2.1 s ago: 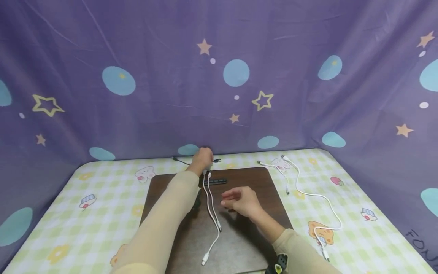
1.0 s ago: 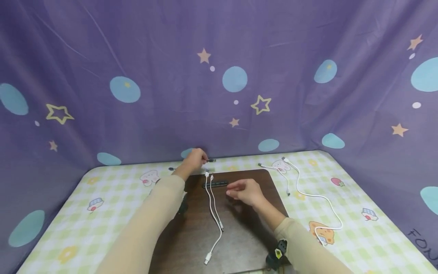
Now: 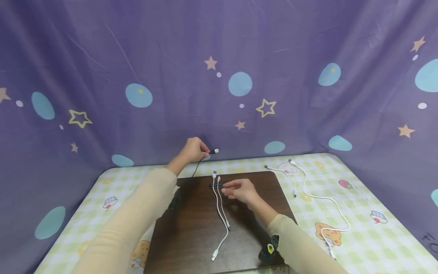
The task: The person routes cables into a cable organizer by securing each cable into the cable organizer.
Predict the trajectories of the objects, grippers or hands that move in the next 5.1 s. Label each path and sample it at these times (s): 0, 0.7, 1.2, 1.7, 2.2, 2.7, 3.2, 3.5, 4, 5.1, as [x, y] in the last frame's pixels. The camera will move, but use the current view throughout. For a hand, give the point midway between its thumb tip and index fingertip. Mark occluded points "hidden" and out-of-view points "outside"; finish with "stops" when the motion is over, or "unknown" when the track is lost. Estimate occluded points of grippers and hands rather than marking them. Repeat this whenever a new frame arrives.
short black USB cable: [195, 170] [213, 172] [222, 176] [225, 181] [233, 188] [236, 192] [230, 195] [228, 198] [227, 200] [226, 203]
left hand: [204, 153] [215, 156] [222, 158] [223, 159] [227, 164] [229, 167] [223, 167] [218, 169] [218, 173] [220, 178]
right hand: [218, 189] [213, 192] [212, 194] [215, 197] [224, 202] [232, 207] [231, 209] [227, 212] [225, 216] [224, 220]

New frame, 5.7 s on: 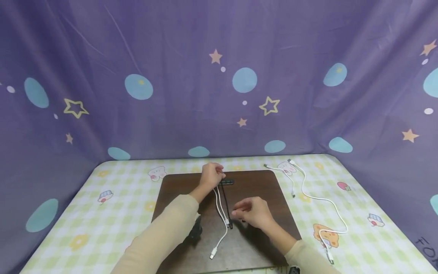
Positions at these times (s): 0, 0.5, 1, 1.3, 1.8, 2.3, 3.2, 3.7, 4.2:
left hand: [220, 172] [218, 171] [211, 175] [204, 181] [193, 193] [190, 200] stops
right hand: [229, 211] [245, 197] [254, 188] [259, 185] [264, 183] [268, 178] [272, 169] [268, 165] [266, 166]

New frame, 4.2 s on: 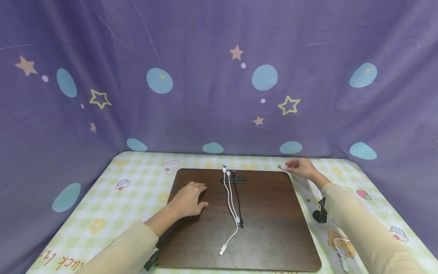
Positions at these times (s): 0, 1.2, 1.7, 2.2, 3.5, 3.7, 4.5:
short white USB cable: [298, 178] [299, 179] [302, 182] [305, 186] [298, 189] [297, 189] [286, 191]
left hand: [202, 195] [203, 195] [202, 195] [202, 195] [214, 185] [215, 183] [232, 180]
right hand: [281, 167] [280, 170] [284, 166] [290, 167] [284, 167] [283, 167] [273, 166]

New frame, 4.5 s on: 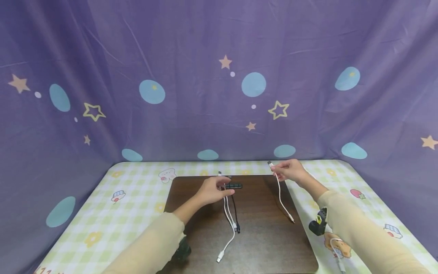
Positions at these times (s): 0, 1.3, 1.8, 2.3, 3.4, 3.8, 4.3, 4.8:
short white USB cable: [280, 194] [261, 195] [257, 197] [249, 196] [241, 197] [240, 198] [238, 198] [236, 198]
left hand: [227, 186] [255, 197] [254, 200] [247, 203] [239, 209] [237, 213] stops
right hand: [267, 170] [250, 173] [248, 173] [245, 171] [238, 174] [234, 175] [232, 175] [229, 177]

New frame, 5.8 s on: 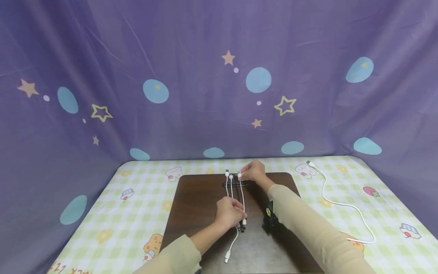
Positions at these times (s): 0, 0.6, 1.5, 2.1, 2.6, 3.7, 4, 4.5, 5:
long white USB cable: [353, 205] [353, 205] [353, 205] [353, 205] [353, 205] [332, 204] [332, 207] [332, 211] [327, 213]
left hand: [240, 213] [240, 208] [243, 192] [248, 192] [253, 193] [261, 197] [264, 197] [269, 197] [274, 198]
right hand: [235, 176] [241, 172] [274, 165] [297, 164] [313, 168] [312, 173] [311, 174] [308, 171] [305, 170]

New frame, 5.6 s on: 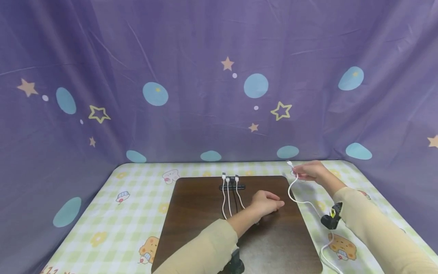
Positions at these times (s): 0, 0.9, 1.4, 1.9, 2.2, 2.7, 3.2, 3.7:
long white USB cable: [317, 212] [300, 223] [272, 228] [261, 238] [252, 240] [247, 242] [249, 244] [251, 245]
left hand: [278, 203] [275, 203] [261, 206] [253, 216] [247, 219] [243, 221] [244, 223] [246, 224]
right hand: [287, 170] [269, 164] [258, 159] [249, 163] [250, 164] [246, 165] [242, 172] [238, 173]

